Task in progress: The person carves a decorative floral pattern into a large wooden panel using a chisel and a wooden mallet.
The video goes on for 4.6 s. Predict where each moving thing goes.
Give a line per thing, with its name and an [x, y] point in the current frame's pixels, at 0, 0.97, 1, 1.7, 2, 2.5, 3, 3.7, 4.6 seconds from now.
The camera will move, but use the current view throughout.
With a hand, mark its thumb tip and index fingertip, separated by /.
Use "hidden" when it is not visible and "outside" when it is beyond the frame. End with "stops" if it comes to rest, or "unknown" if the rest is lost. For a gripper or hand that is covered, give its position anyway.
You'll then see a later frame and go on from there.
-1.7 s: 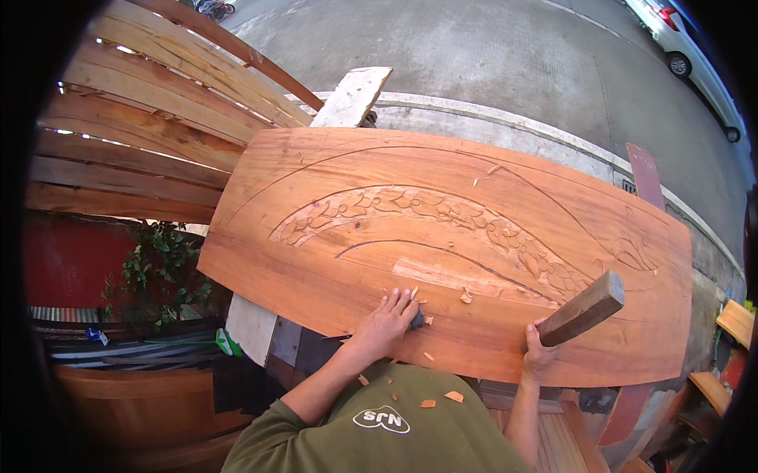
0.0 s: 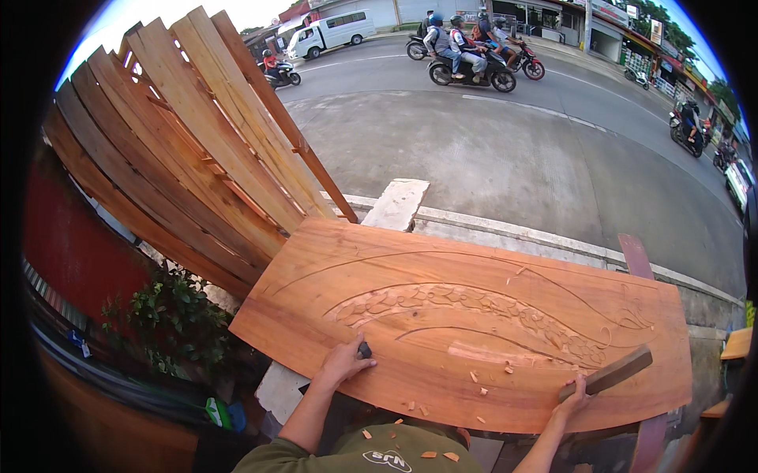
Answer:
flat chisel with black-wrapped handle: [359, 352] [366, 328] [365, 328] [360, 329] [361, 329] [362, 322] [368, 326] [417, 296] [428, 298]
dark wooden block mallet: [606, 375] [609, 378] [608, 378] [609, 379] [609, 384] [607, 378] [607, 375] [530, 327] [498, 228]
left hand: [376, 365]/[361, 336] [379, 338]/[371, 308] [378, 338]/[370, 307] [375, 329]/[371, 309] [378, 331]/[376, 313] [378, 326]/[375, 319] [388, 296]/[388, 296] [419, 260]/[429, 267] [448, 273]/[445, 274]
right hand: [582, 374]/[588, 376] [582, 376]/[594, 377] [582, 376]/[594, 377] [581, 376]/[592, 379] [581, 379]/[590, 382] [579, 375]/[589, 378] [579, 374]/[592, 375] [490, 360]/[507, 348] [482, 251]/[499, 229]

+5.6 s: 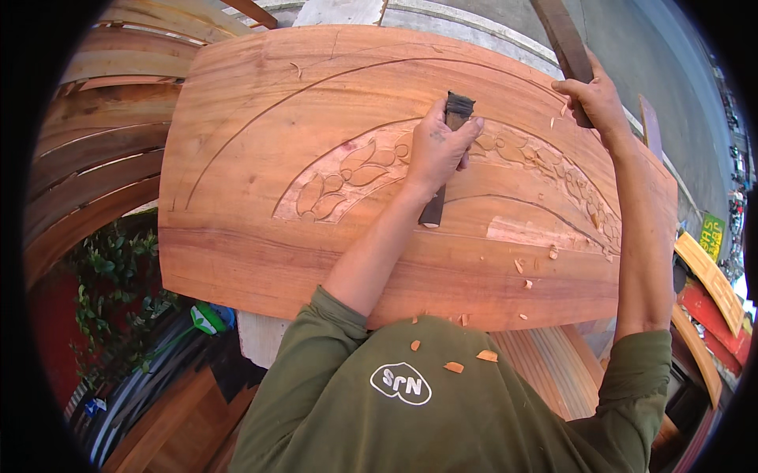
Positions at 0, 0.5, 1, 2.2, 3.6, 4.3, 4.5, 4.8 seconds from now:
flat chisel with black-wrapped handle: [447, 158] [442, 163] [442, 163] [460, 150] [448, 159] stops
dark wooden block mallet: [565, 47] [478, 98] [530, 62] [649, 76] [488, 93] [492, 71] [548, 49] [499, 91]
right hand: [558, 91]/[563, 49] [530, 137]/[516, 80] [536, 139]/[525, 82] [619, 76]/[625, 69] [547, 140]/[519, 86] [534, 132]/[520, 76] [558, 102]/[558, 52] [548, 142]/[523, 82]

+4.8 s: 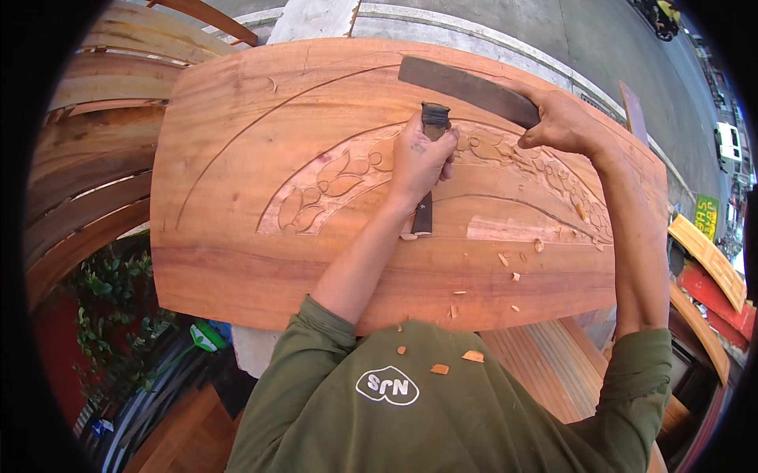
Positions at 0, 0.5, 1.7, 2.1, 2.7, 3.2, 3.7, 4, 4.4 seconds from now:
flat chisel with black-wrapped handle: [429, 168] [436, 171] [450, 161] [446, 164] [441, 168] [445, 171] [453, 164] [463, 157] [460, 162]
dark wooden block mallet: [473, 92] [554, 80] [578, 51] [575, 46] [468, 101] [509, 62] [593, 95] [670, 83] [538, 58]
left hand: [458, 132]/[449, 130] [468, 135]/[458, 135] [480, 124]/[469, 124] [475, 126]/[465, 126] [471, 127]/[460, 126] [476, 136]/[465, 133] [486, 126]/[476, 123] [494, 120]/[486, 118] [488, 125]/[479, 124]
right hand: [525, 140]/[497, 81] [541, 156]/[564, 93] [561, 85]/[571, 46] [556, 78]/[566, 40] [530, 146]/[494, 86] [539, 134]/[529, 79] [566, 122]/[592, 78] [656, 54]/[653, 62] [566, 115]/[558, 53]

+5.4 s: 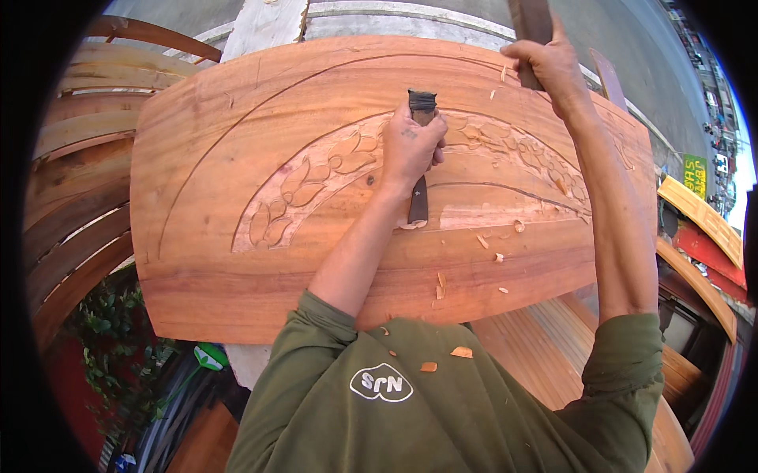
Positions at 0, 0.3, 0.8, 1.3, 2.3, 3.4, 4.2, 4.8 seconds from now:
flat chisel with black-wrapped handle: [420, 156] [422, 158] [418, 159] [393, 149] [432, 151] [436, 156] [440, 158] [432, 162]
dark wooden block mallet: [532, 26] [542, 23] [446, 56] [469, 67] [475, 96] [581, 40] [539, 42] [463, 73]
left hand: [446, 116]/[436, 116] [448, 120]/[439, 118] [442, 121]/[433, 118] [411, 101]/[402, 104] [459, 112]/[449, 110] [461, 120]/[454, 116] [464, 125]/[457, 122] [457, 128]/[449, 126]
right hand: [500, 66]/[509, 16] [524, 48]/[534, 5] [495, 121]/[474, 59] [514, 131]/[503, 58] [523, 112]/[509, 52] [544, 57]/[566, 21] [521, 92]/[517, 41] [509, 144]/[488, 79]

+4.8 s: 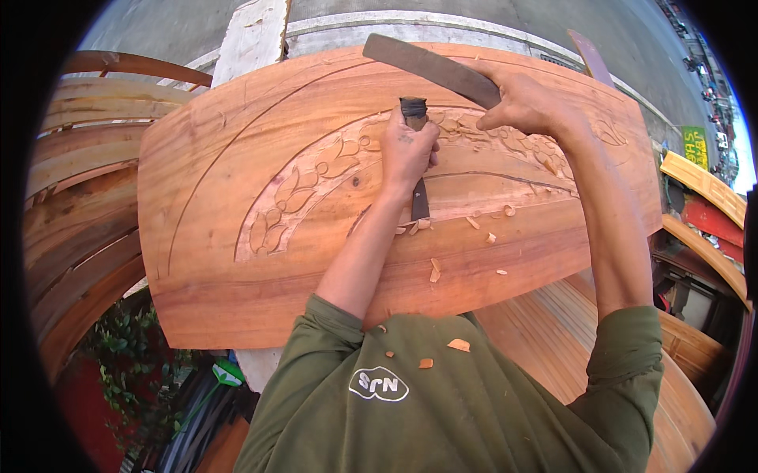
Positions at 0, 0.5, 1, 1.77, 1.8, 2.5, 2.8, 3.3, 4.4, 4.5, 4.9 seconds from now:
flat chisel with black-wrapped handle: [417, 158] [367, 235] [367, 242] [370, 232] [372, 230] [363, 212] [363, 219] [363, 215] [395, 206] [390, 200] [377, 189]
dark wooden block mallet: [436, 70] [567, 199] [591, 247] [600, 255] [600, 255] [597, 252] [587, 241] [534, 206] [548, 241] stops
large carved wooden panel: [400, 182] [400, 182] [400, 182] [400, 182] [400, 182] [400, 182] [400, 182] [400, 182] [485, 143] [479, 138] [475, 132]
left hand: [437, 123]/[430, 122] [391, 228]/[384, 206] [394, 232]/[386, 223] [397, 219]/[396, 208] [398, 219]/[397, 209] [397, 203]/[397, 195] [398, 211]/[390, 195] [401, 218]/[391, 206] [405, 214]/[387, 200] [405, 208]/[384, 197] [399, 201]/[375, 190]
right hand: [489, 132]/[461, 72] [530, 231]/[550, 206] [542, 251]/[556, 238] [542, 250]/[557, 229] [542, 250]/[557, 228] [538, 248]/[558, 221] [533, 239]/[552, 215] [479, 228]/[517, 193] [549, 249]/[545, 245] [544, 245]/[539, 236] [538, 244]/[534, 235]

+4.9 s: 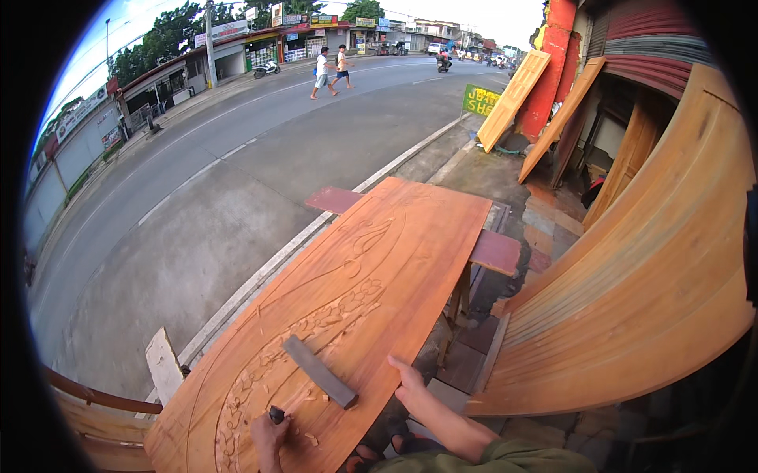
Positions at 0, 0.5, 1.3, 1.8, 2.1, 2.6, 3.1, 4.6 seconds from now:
flat chisel with black-wrapped handle: [275, 420] [288, 429] [289, 438] [294, 452] [242, 462] [228, 433] [232, 419] [269, 454]
dark wooden block mallet: [320, 371] [320, 371] [317, 368] [319, 377] [313, 377] [283, 393] [217, 350] [264, 372]
large carved wooden panel: [326, 333] [343, 337] [319, 389] stops
left hand: [290, 417]/[277, 421] [300, 428]/[291, 427] [302, 429]/[294, 426] [308, 443]/[298, 434] [229, 440]/[230, 440] [193, 414]/[204, 412] [207, 394]/[218, 395] [283, 438]/[271, 428]
right hand: [390, 356]/[390, 352] [408, 365]/[408, 363] [331, 402]/[322, 369] [339, 398]/[336, 364] [344, 392]/[348, 364] [327, 410]/[328, 394] [250, 366]/[253, 343] [298, 401]/[291, 364]

